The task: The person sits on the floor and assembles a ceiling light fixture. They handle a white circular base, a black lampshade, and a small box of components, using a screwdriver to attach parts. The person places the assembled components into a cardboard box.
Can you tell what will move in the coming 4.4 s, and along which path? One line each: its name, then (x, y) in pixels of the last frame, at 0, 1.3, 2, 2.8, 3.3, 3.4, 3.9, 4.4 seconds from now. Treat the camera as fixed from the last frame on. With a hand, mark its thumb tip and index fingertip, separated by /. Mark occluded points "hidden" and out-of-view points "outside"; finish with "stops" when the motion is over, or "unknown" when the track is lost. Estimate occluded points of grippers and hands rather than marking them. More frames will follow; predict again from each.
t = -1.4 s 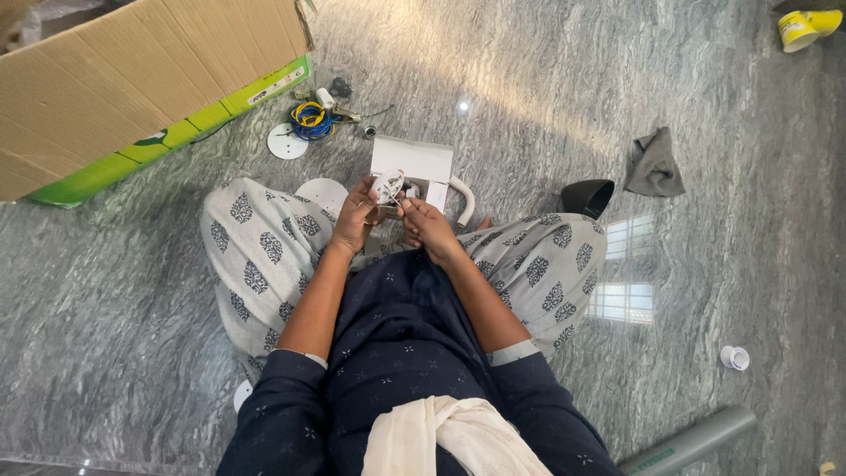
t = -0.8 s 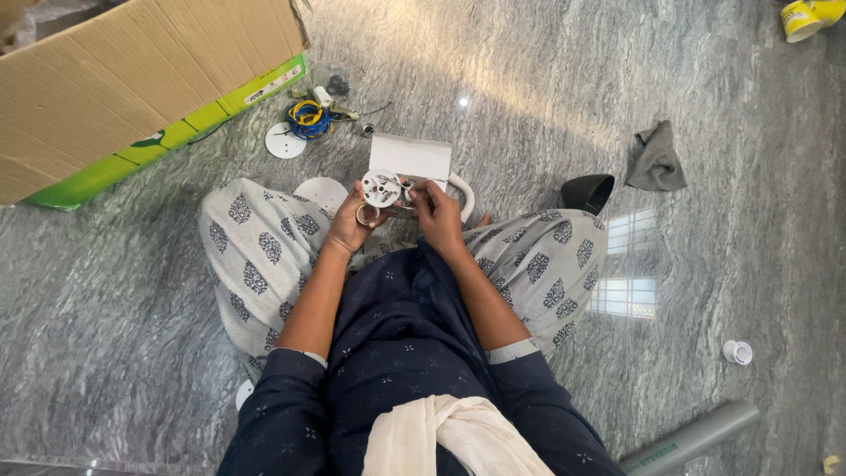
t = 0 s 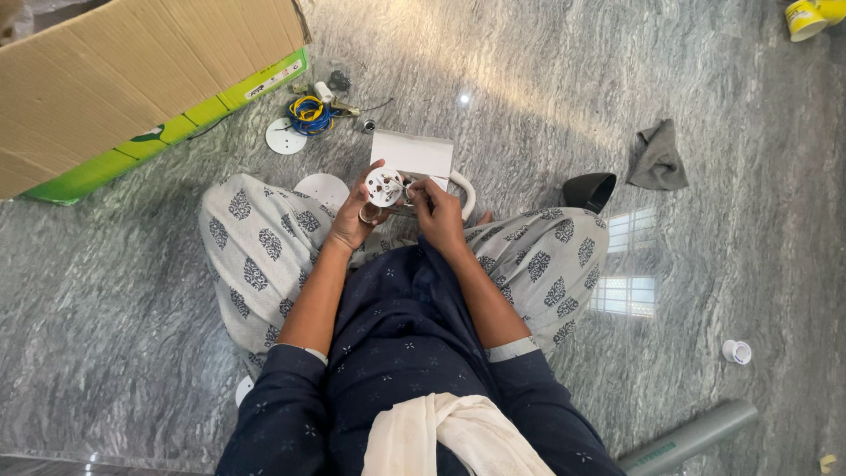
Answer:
white circular lamp holder base: (383, 186) (405, 197) (407, 198) (407, 196) (408, 196) (408, 196) (402, 193) (401, 193)
thin screwdriver: (407, 205) (426, 181) (428, 174) (430, 172) (432, 171) (430, 171) (436, 177) hidden
left hand: (361, 186)/(382, 161) (407, 219)/(405, 185) (409, 219)/(408, 185) (408, 216)/(405, 181) (409, 218)/(409, 184) (409, 217)/(408, 183) (399, 203)/(395, 174) (397, 201)/(394, 174)
right hand: (413, 192)/(413, 188) (414, 197)/(418, 194) (419, 198)/(423, 193) (426, 190)/(420, 196) (421, 190)/(427, 190) (422, 192)/(427, 189) (445, 192)/(441, 177) (434, 197)/(434, 188)

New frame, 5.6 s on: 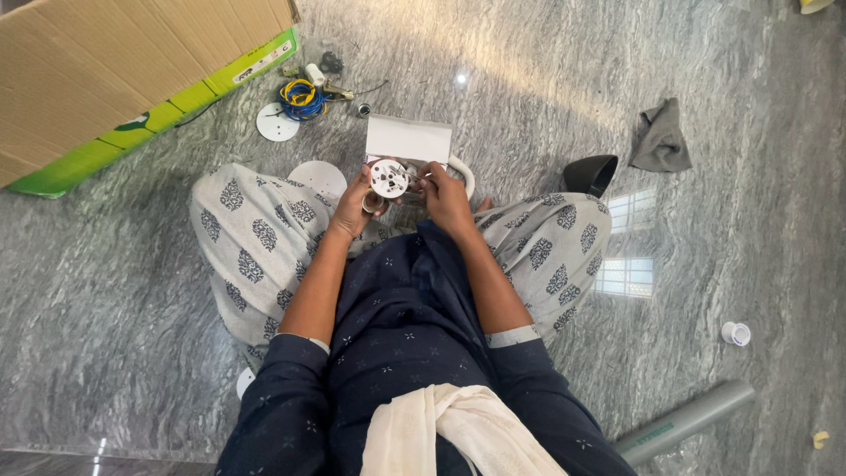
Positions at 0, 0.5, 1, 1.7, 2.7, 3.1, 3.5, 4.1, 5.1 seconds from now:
left hand: (364, 166)/(392, 162) (357, 163)/(392, 163) (369, 172)/(390, 161) (376, 179)/(397, 164) (387, 187)/(396, 159) (394, 191)/(398, 159) (398, 193)/(397, 159) (401, 202)/(398, 165) (410, 203)/(402, 159)
right hand: (423, 182)/(421, 175) (421, 182)/(420, 176) (419, 184)/(416, 179) (424, 178)/(421, 177) (416, 178)/(405, 192) (410, 187)/(410, 187) (409, 185)/(407, 188) (417, 178)/(415, 187) (413, 181)/(415, 189)

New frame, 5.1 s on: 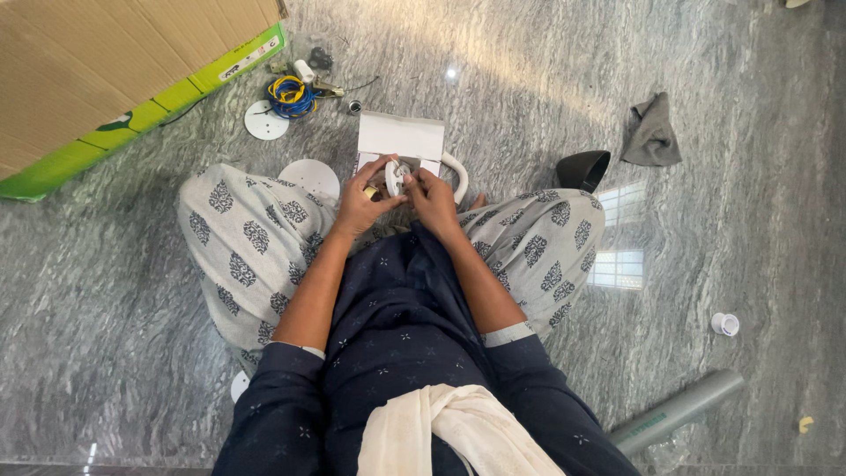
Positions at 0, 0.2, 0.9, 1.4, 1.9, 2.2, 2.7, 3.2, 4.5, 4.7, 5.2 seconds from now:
left hand: (404, 200)/(395, 156) (401, 198)/(397, 157) (398, 194)/(399, 157) (394, 191)/(397, 174) (404, 181)/(391, 185) (404, 181)/(389, 186) (403, 181)/(391, 187) (394, 178)/(393, 174) (385, 171)/(387, 177) (387, 175)/(385, 180) (390, 176)/(378, 176)

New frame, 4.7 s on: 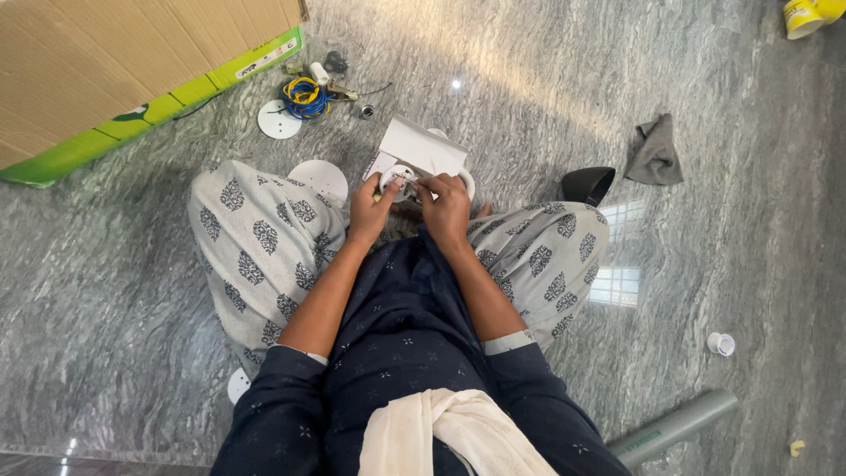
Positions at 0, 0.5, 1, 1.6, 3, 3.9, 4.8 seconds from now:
thin screwdriver: (420, 189) (416, 192) (413, 195) (409, 199) (408, 198) (418, 167) (412, 169)
left hand: (399, 180)/(396, 185) (401, 181)/(389, 180) (398, 180)/(384, 178) (392, 175)/(381, 178) (373, 168)/(375, 180) (391, 179)/(381, 185) (396, 180)/(386, 180)
right hand: (419, 188)/(421, 181) (409, 195)/(422, 191) (403, 202)/(418, 192) (399, 208)/(413, 195) (401, 200)/(408, 196) (413, 184)/(405, 183) (408, 187)/(404, 188)

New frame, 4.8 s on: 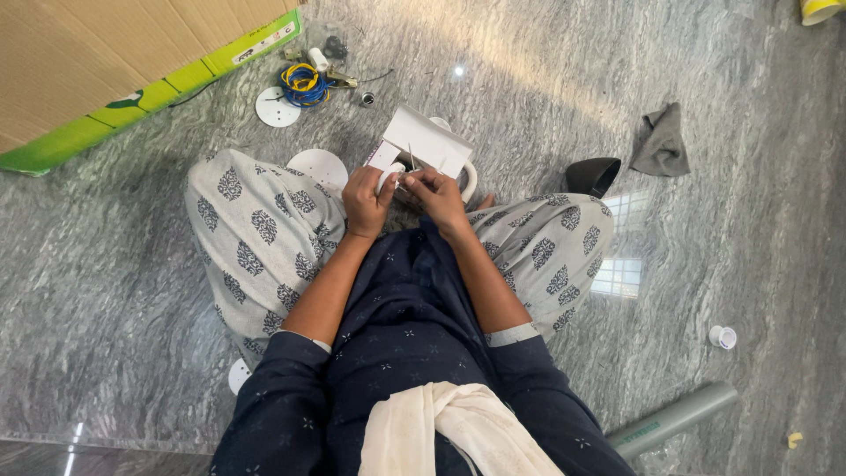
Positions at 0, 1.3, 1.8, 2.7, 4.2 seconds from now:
right hand: (408, 179)/(404, 179) (403, 181)/(407, 174) (405, 185)/(412, 183) (427, 166)/(422, 166) (421, 170)/(418, 172)

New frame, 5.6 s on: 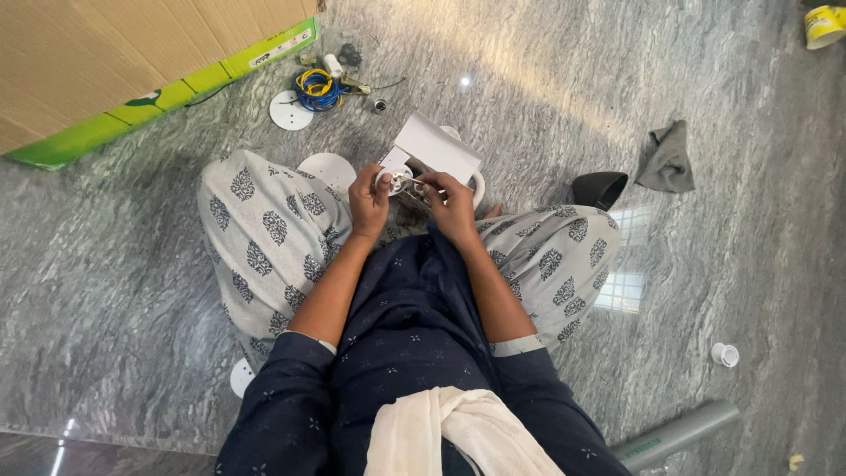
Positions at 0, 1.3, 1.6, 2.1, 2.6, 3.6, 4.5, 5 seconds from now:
right hand: (425, 188)/(421, 179) (437, 186)/(429, 177) (438, 185)/(428, 178) (435, 192)/(421, 181) (429, 193)/(419, 185) (443, 193)/(428, 178) stops

